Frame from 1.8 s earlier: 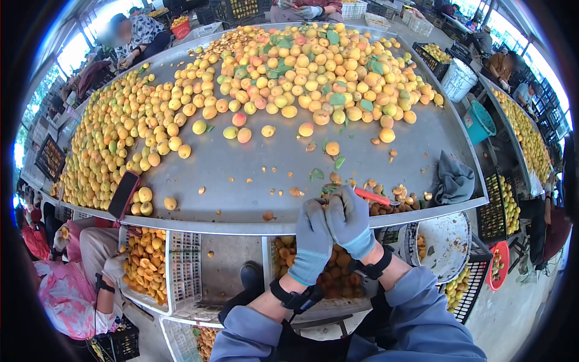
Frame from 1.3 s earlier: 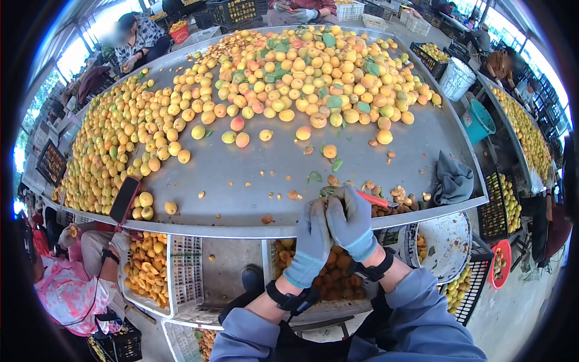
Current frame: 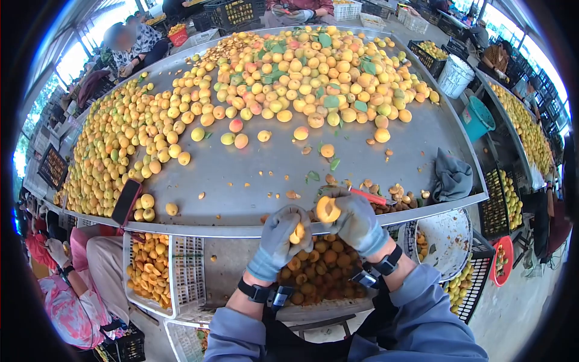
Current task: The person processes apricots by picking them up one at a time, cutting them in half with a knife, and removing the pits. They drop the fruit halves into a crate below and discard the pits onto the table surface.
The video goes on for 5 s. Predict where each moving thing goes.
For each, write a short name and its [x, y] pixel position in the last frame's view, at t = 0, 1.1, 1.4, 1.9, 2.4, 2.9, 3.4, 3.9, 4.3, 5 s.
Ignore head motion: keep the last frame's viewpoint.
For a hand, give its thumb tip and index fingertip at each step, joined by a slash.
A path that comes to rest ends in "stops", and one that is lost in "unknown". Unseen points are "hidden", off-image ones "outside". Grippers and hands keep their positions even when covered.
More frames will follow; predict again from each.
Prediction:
yellow-orange apricot: [317, 217] [311, 215] [307, 216] [304, 210] [301, 210] [306, 212] [307, 207] [317, 244] [312, 255] hidden
left hand: [305, 228]/[305, 224] [302, 214]/[305, 203] [301, 211]/[304, 201] [303, 211]/[302, 203] [303, 212]/[308, 197] [312, 221]/[308, 198] [313, 215]/[309, 196] [319, 246]/[323, 233] [311, 262]/[311, 245] [315, 232]/[320, 217]
right hand: [333, 201]/[321, 198] [310, 227]/[308, 205] [312, 219]/[306, 203] [312, 215]/[305, 198] [316, 217]/[307, 201] [319, 218]/[315, 208] [314, 213]/[318, 205] [332, 220]/[330, 219] [370, 189]/[370, 182] [377, 178]/[372, 166]

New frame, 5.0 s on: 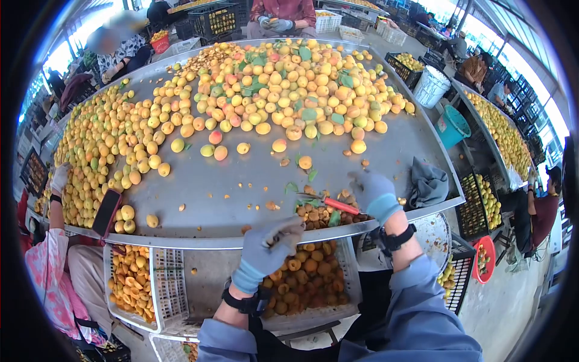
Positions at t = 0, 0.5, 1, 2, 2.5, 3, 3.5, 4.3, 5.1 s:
red-handled curved knife: [329, 202] [329, 202] [329, 202] [328, 202] [316, 186] [289, 216] [287, 220] [290, 223] [284, 221]
large orange apricot: [358, 146] [355, 146] [315, 206] [264, 209] [264, 206] [266, 209] [268, 209] [273, 208] [267, 204]
left hand: [297, 241]/[301, 226] [293, 230]/[294, 214] [297, 221]/[294, 200] [251, 206]/[263, 200] [253, 206]/[266, 195] [265, 216]/[270, 198] [263, 211]/[269, 197] [272, 211]/[277, 194] [263, 205]/[273, 200]
right hand: [355, 188]/[350, 176] [356, 152]/[359, 136] [321, 219]/[322, 185] [343, 209]/[347, 201] [327, 207]/[316, 201] [295, 232]/[292, 235] [288, 240]/[291, 238] [288, 240]/[293, 235] [281, 240]/[287, 236]

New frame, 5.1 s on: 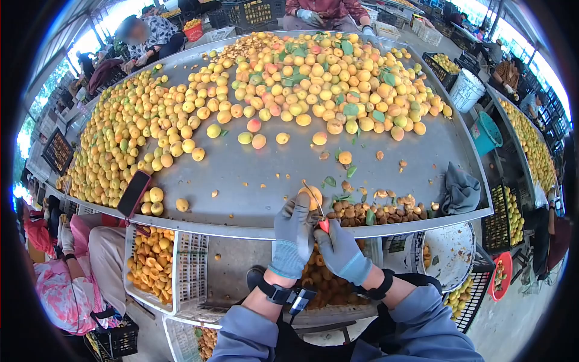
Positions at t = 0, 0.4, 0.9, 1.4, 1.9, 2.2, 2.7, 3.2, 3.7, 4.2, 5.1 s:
red-handled curved knife: [322, 215] [324, 215] [326, 215] [337, 215] [360, 202] [374, 193] [374, 193] [374, 193] [374, 193] [371, 194] [368, 194]
large orange apricot: [310, 198] [310, 199] [315, 200] [298, 195] [328, 207] [336, 206] [339, 208] [342, 222] [331, 208] [348, 204] [301, 211]
left hand: [304, 198]/[312, 193] [309, 197]/[313, 193] [312, 195]/[319, 197] [286, 185]/[304, 193] [317, 193]/[330, 212] [339, 209]/[333, 205] [341, 222]/[335, 205] [350, 225]/[338, 211] [326, 213]/[318, 201] [338, 265]/[331, 258] [292, 203]/[306, 198]
right hand: [317, 235]/[323, 232] [319, 233]/[327, 230] [320, 233]/[329, 231] [340, 225]/[343, 217] [356, 199]/[355, 189] [345, 208]/[342, 204] [343, 208]/[344, 205] [363, 192]/[354, 195] [353, 196]/[337, 193] [356, 208]/[346, 194] [375, 206]/[379, 199]

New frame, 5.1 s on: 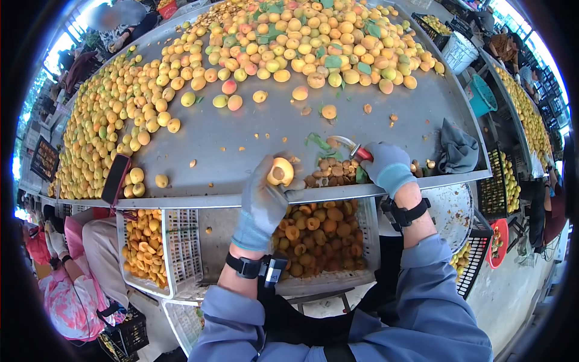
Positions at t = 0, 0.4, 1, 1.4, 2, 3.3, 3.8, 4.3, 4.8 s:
red-handled curved knife: [357, 150] [362, 141] [358, 149] [377, 150] [357, 163] [360, 147] [311, 180] [351, 151] [379, 137]
large orange apricot: [280, 172] [291, 168] [297, 167] [311, 173] [300, 171] [295, 168] [305, 161] [305, 172] [309, 224]
left hand: [270, 163]/[286, 157] [275, 156]/[301, 155] [295, 164]/[307, 155] [307, 169]/[322, 163] [294, 176]/[296, 159] [280, 155]/[303, 157] [301, 179]/[299, 158] [302, 175]/[303, 157] [315, 224]/[302, 213]
right hand: [365, 163]/[370, 155] [356, 154]/[362, 150] [342, 160]/[334, 160] [358, 154]/[355, 145] [333, 170]/[328, 156] [347, 141]/[333, 138] [321, 183]/[315, 163] [327, 164]/[326, 154] [375, 144]/[376, 137]

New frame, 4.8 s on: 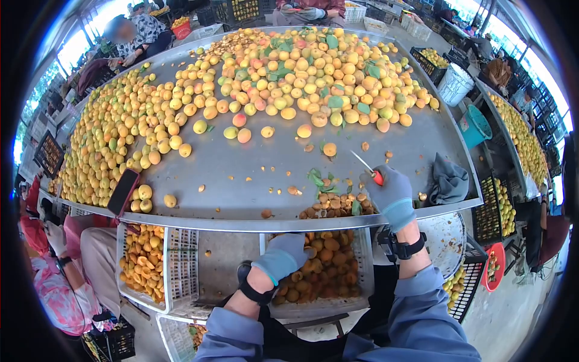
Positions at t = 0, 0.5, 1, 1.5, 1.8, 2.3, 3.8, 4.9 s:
red-handled curved knife: [374, 174] [331, 149] [331, 183] [338, 196] [326, 204] [319, 207] stops
small orange apricot: [329, 149] [325, 149] [311, 188] [303, 193] [307, 193] [306, 194] [305, 190] [308, 187]
left hand: [313, 251]/[301, 241] [326, 262]/[325, 249] [303, 198]/[316, 196] [289, 190]/[310, 187] [290, 188]/[315, 188] [290, 190]/[310, 188] [307, 191]/[306, 181] [296, 183]/[313, 188]
right hand: [369, 180]/[371, 174] [335, 154]/[329, 140] [323, 200]/[321, 177] [334, 210]/[339, 207] [324, 217]/[335, 213] [315, 219]/[326, 213] stops

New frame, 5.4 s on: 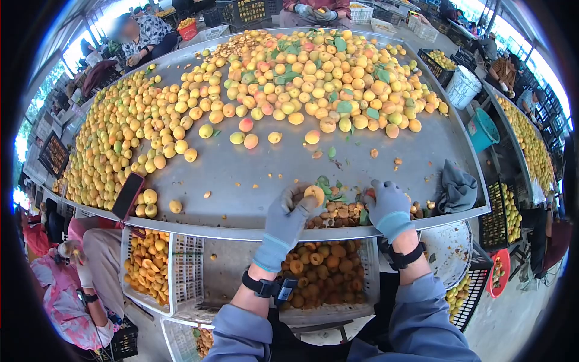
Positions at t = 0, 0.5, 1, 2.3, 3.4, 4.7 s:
small orange apricot: [314, 195] [336, 206] [340, 208] [338, 217] [325, 215] [307, 207]
left hand: [310, 194]/[309, 185] [337, 213]/[333, 198] [340, 209]/[333, 202] [322, 208]/[334, 223] [323, 226]/[316, 209] [299, 202]/[313, 194]
right hand: [370, 194]/[376, 188] [346, 198]/[341, 198] [348, 198]/[344, 199] [349, 199]/[341, 203] [337, 220]/[330, 207] [382, 207]/[380, 200]

